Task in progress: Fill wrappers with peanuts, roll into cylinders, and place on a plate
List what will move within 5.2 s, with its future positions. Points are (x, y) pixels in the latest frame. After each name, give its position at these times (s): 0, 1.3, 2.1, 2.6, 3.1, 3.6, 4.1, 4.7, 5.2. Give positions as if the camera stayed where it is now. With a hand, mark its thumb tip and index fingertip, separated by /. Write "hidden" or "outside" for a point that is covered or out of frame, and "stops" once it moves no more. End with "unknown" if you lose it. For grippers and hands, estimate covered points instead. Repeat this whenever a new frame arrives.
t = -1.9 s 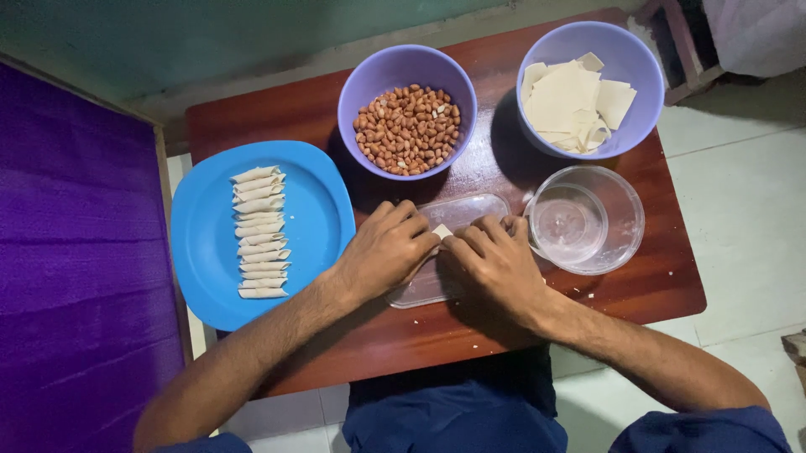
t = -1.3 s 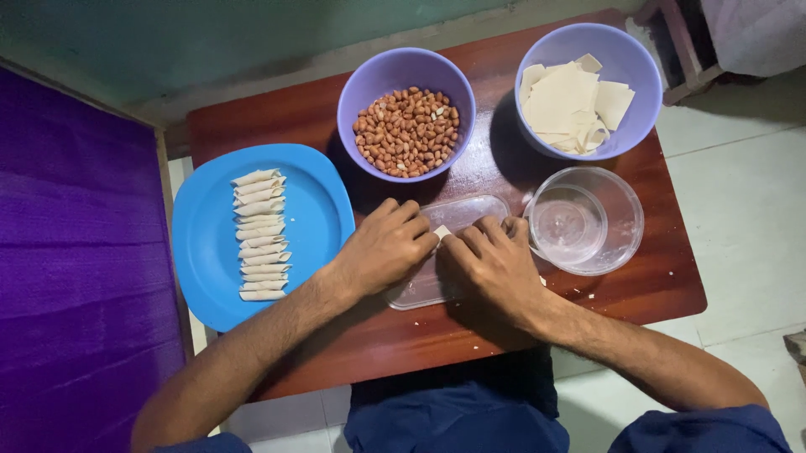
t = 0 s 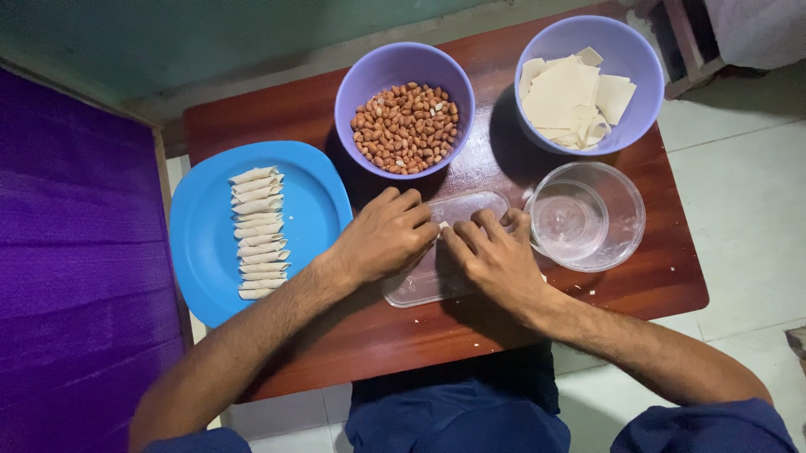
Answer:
rolled dough wrapper: (443, 228) (423, 243) (426, 262) (426, 267) (446, 266) (452, 272) stops
left hand: (439, 234)/(423, 235) (431, 270)/(438, 253) (434, 269)/(438, 258) (439, 277)/(429, 266) (453, 278)/(452, 274) (461, 291)/(458, 276) (462, 292)/(464, 279) (463, 287)/(466, 273) (462, 285)/(461, 272)
right hand: (457, 242)/(449, 235) (437, 264)/(444, 248) (447, 289)/(458, 286) (531, 288)/(566, 235) (533, 337)/(573, 307) (467, 372)/(509, 323) (468, 372)/(504, 326) (468, 374)/(504, 326) (483, 337)/(504, 291)

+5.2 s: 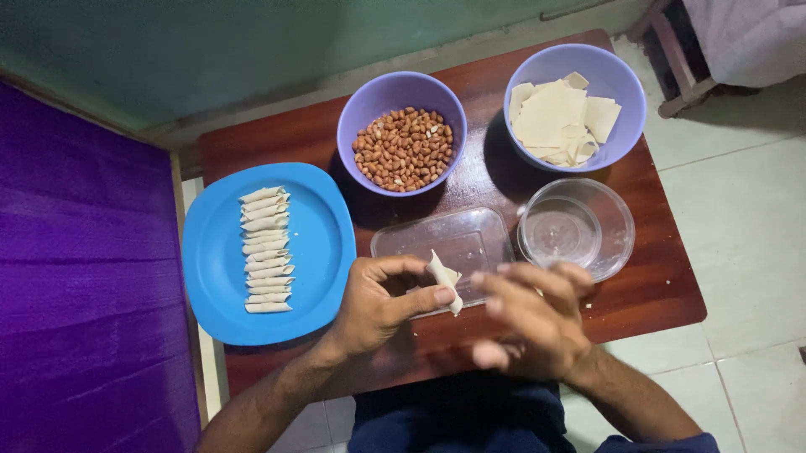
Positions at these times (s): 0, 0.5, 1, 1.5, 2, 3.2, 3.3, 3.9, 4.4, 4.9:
rolled dough wrapper: (446, 279) (441, 273) (429, 276) (431, 278) (421, 288) (352, 299) (343, 301) (286, 308) (246, 243) (255, 234)
left hand: (454, 295)/(453, 283) (455, 291)/(445, 281) (453, 296)/(435, 284) (451, 303)/(441, 283) (433, 308)/(425, 289) (376, 310)/(366, 282) (368, 311)/(358, 285) (308, 310)/(295, 289) (234, 249)/(230, 241) (243, 241)/(241, 234)
right hand: (473, 344)/(492, 299) (447, 302)/(439, 261) (474, 281)/(432, 262) (448, 333)/(454, 280) (470, 304)/(452, 265) (368, 308)/(369, 301) (360, 310)/(356, 303) (306, 314)/(302, 306) (275, 250)/(266, 241) (282, 225)/(276, 225)

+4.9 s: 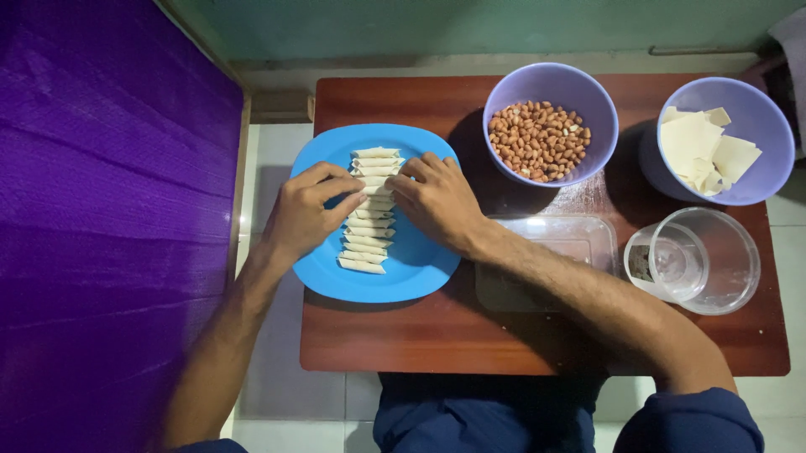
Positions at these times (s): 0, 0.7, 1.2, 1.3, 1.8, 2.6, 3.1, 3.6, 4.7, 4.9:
left hand: (363, 194)/(364, 186) (360, 181)/(362, 175) (504, 185)/(488, 184) (538, 177)/(536, 163) (547, 177)/(564, 114) (539, 138)/(552, 125) (559, 163)/(576, 120) (546, 158)/(565, 121) (564, 152)/(571, 134) (587, 140)/(583, 130)
right hand: (398, 188)/(395, 186) (414, 197)/(415, 198) (585, 252)/(582, 248) (645, 246)/(641, 234) (717, 178)/(712, 142) (734, 140)/(725, 129) (742, 137)/(720, 129) (716, 138)/(696, 123) (716, 167)/(682, 139) (709, 178)/(681, 137)

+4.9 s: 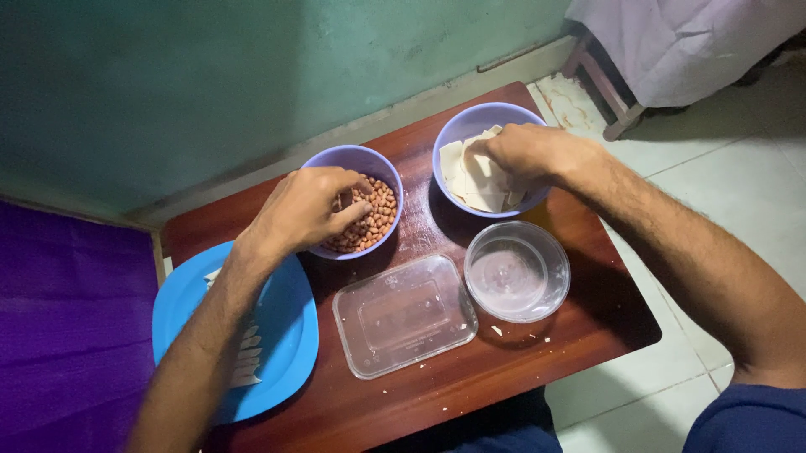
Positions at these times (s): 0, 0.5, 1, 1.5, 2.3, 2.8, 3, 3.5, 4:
flat dough wrapper sheet: hidden (519, 139) (549, 133) (513, 136) (486, 144) (506, 134) (515, 134) (479, 154) (468, 155)
small dough wrapper scrap: hidden hidden (500, 131) (473, 118) (456, 133) hidden hidden hidden hidden
left hand: (366, 206)/(363, 197) (442, 172)/(443, 160) (486, 175)/(486, 164) (464, 121)/(479, 104) (453, 137)/(462, 114) (456, 153)/(467, 132) (469, 194)/(464, 176) (454, 161)/(450, 151) (454, 159)/(453, 153)
right hand: (507, 186)/(475, 158) (525, 161)/(516, 153) (572, 132)/(594, 126) (520, 146)/(505, 140) (504, 144)/(492, 143) (512, 132)/(503, 128) (542, 130)/(548, 124) (500, 145)/(482, 137) (497, 142)/(475, 139)

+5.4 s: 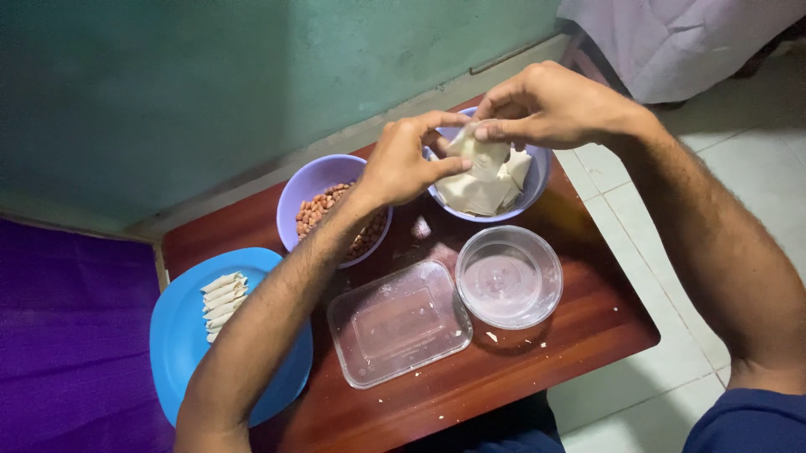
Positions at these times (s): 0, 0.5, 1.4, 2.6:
flat dough wrapper sheet: (480, 148) (493, 132) (472, 160) (486, 140)
left hand: (472, 168)/(468, 119) (465, 165)/(454, 174) (440, 153)/(428, 161) (481, 182)/(468, 125)
right hand: (476, 138)/(473, 137) (482, 109)/(504, 134) (487, 166)/(487, 161) (486, 135)/(478, 132)

